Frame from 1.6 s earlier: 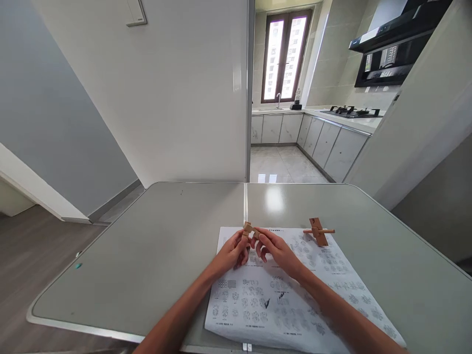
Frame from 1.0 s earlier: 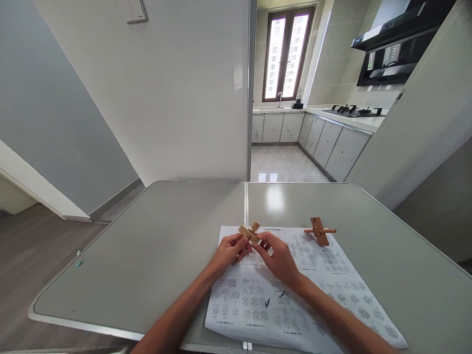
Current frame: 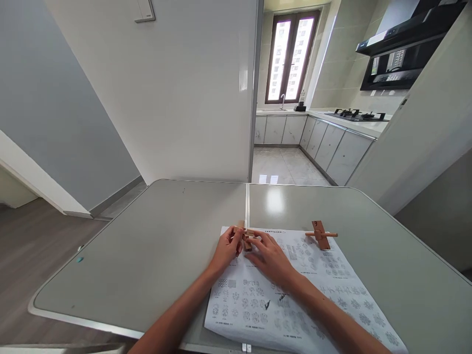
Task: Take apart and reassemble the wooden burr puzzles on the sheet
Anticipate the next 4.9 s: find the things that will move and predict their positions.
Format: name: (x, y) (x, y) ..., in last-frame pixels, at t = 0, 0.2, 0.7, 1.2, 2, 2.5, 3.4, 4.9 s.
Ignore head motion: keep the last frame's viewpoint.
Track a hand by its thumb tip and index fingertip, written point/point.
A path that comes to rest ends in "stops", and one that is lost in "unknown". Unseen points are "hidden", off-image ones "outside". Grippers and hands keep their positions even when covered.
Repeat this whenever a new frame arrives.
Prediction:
light wooden block burr puzzle: (246, 237) (247, 236) (250, 240) (248, 240) (248, 240) (250, 245) (252, 246) (289, 221)
left hand: (243, 228)/(244, 237) (242, 228)/(243, 232) (245, 233)/(251, 229) (259, 253)/(252, 230) (255, 253)/(250, 230) (258, 261)/(255, 233) (261, 264)/(261, 239) (255, 246)/(251, 228)
right hand: (250, 255)/(245, 241) (252, 248)/(251, 244) (260, 239)/(256, 236) (261, 238)/(254, 235) (263, 236)/(251, 234) (260, 247)/(251, 243) (258, 246)/(252, 239) (284, 222)/(284, 225)

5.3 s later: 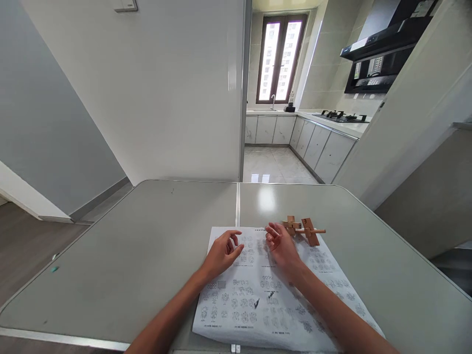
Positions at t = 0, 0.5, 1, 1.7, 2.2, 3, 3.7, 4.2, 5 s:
brown flat-plank wooden burr puzzle: (310, 231) (310, 231) (310, 231) (310, 231) (310, 231) (305, 229) (312, 233) (267, 261) (242, 248)
left hand: (245, 245)/(243, 236) (244, 245)/(245, 249) (243, 245)/(248, 240) (244, 245)/(248, 242) (244, 246)/(247, 243) (242, 245)/(246, 245) (243, 245)/(245, 247) (247, 252)/(248, 254) (255, 264)/(246, 234)
right hand: (274, 222)/(271, 227) (243, 245)/(245, 254) (244, 246)/(245, 254) (244, 246)/(241, 251) (244, 244)/(243, 253) (312, 207)/(305, 213) (320, 208)/(315, 220) (266, 217)/(269, 234) (246, 215)/(248, 233)

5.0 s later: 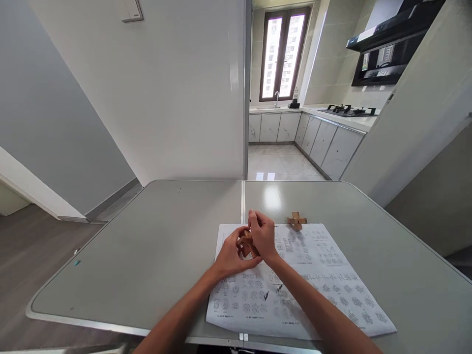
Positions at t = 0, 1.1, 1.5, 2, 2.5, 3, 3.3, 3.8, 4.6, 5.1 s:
left hand: (261, 259)/(252, 230) (260, 266)/(247, 219) (260, 260)/(250, 227) (260, 261)/(250, 229) (259, 261)/(248, 227) (255, 252)/(242, 222) (255, 252)/(242, 222) (257, 253)/(244, 223) (260, 268)/(253, 231) (248, 235)/(243, 232)
right hand: (252, 211)/(254, 229) (260, 239)/(260, 242) (258, 240)/(257, 242) (259, 238)/(258, 239) (259, 237)/(253, 231) (264, 232)/(262, 223) (253, 252)/(253, 229) (257, 245)/(253, 228) (261, 238)/(257, 237) (264, 235)/(261, 231)

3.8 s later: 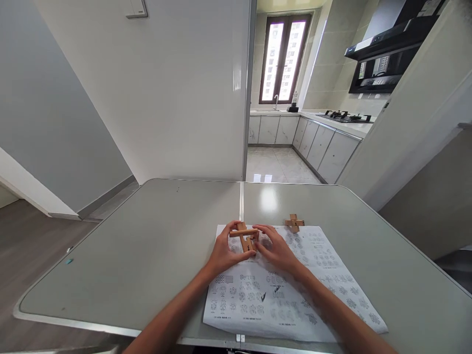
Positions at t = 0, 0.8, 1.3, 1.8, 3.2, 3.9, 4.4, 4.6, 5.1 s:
left hand: (254, 253)/(242, 223) (258, 269)/(251, 231) (246, 236)/(241, 232) (252, 242)/(250, 253) (245, 234)/(242, 246) (243, 236)/(239, 246) (241, 238)/(236, 245) (241, 238)/(238, 240) (253, 257)/(249, 238)
right hand: (254, 246)/(251, 229) (258, 239)/(255, 237) (262, 236)/(259, 232) (258, 240)/(250, 231) (268, 225)/(267, 235) (262, 234)/(265, 241) (261, 234)/(261, 234) stops

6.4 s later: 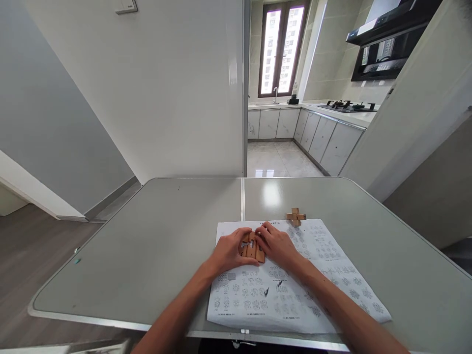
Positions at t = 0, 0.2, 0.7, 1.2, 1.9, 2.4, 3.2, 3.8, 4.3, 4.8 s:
light wooden block burr puzzle: (296, 216) (296, 216) (296, 216) (296, 216) (296, 216) (296, 216) (298, 216) (287, 217) (253, 233) (250, 238)
brown flat-plank wooden burr puzzle: (252, 248) (252, 249) (255, 253) (256, 254) (251, 246) (235, 233) (237, 234) (236, 234) (224, 231) (224, 231)
left hand: (259, 267)/(255, 232) (260, 268)/(256, 234) (263, 268)/(265, 247) (263, 268)/(269, 250) (261, 259)/(258, 234) (242, 235)/(235, 222) (243, 235)/(237, 222) (242, 235)/(238, 223) (256, 249)/(252, 225) (259, 251)/(253, 228)
right hand: (258, 235)/(257, 235) (258, 235)/(256, 236) (264, 230)/(258, 233) (265, 228)/(259, 232) (265, 228)/(261, 227) (263, 230)/(261, 228) (279, 221)/(287, 207) (276, 219)/(281, 212) (265, 229)/(264, 240) (260, 235)/(255, 236)

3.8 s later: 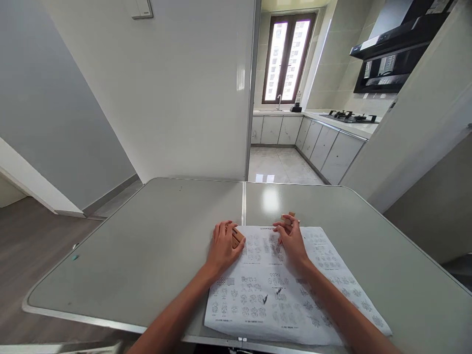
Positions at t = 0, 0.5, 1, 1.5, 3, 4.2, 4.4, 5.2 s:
light wooden block burr puzzle: (288, 223) (255, 237) (251, 242) (252, 246) (254, 243) (251, 242) (252, 246) (255, 244)
brown flat-plank wooden burr puzzle: (237, 238) (225, 233) stops
left hand: (243, 239)/(239, 227) (257, 253)/(254, 229) (260, 256)/(254, 233) (262, 263)/(256, 239) (249, 235)/(254, 235) (247, 235)/(248, 246) (251, 239)/(248, 252) (245, 233)/(245, 241)
right hand: (277, 225)/(283, 218) (266, 234)/(265, 245) (262, 239)/(256, 241) (257, 252)/(254, 259) (250, 254)/(251, 242) (260, 236)/(253, 238) (259, 238)/(256, 242) (270, 227)/(270, 240)

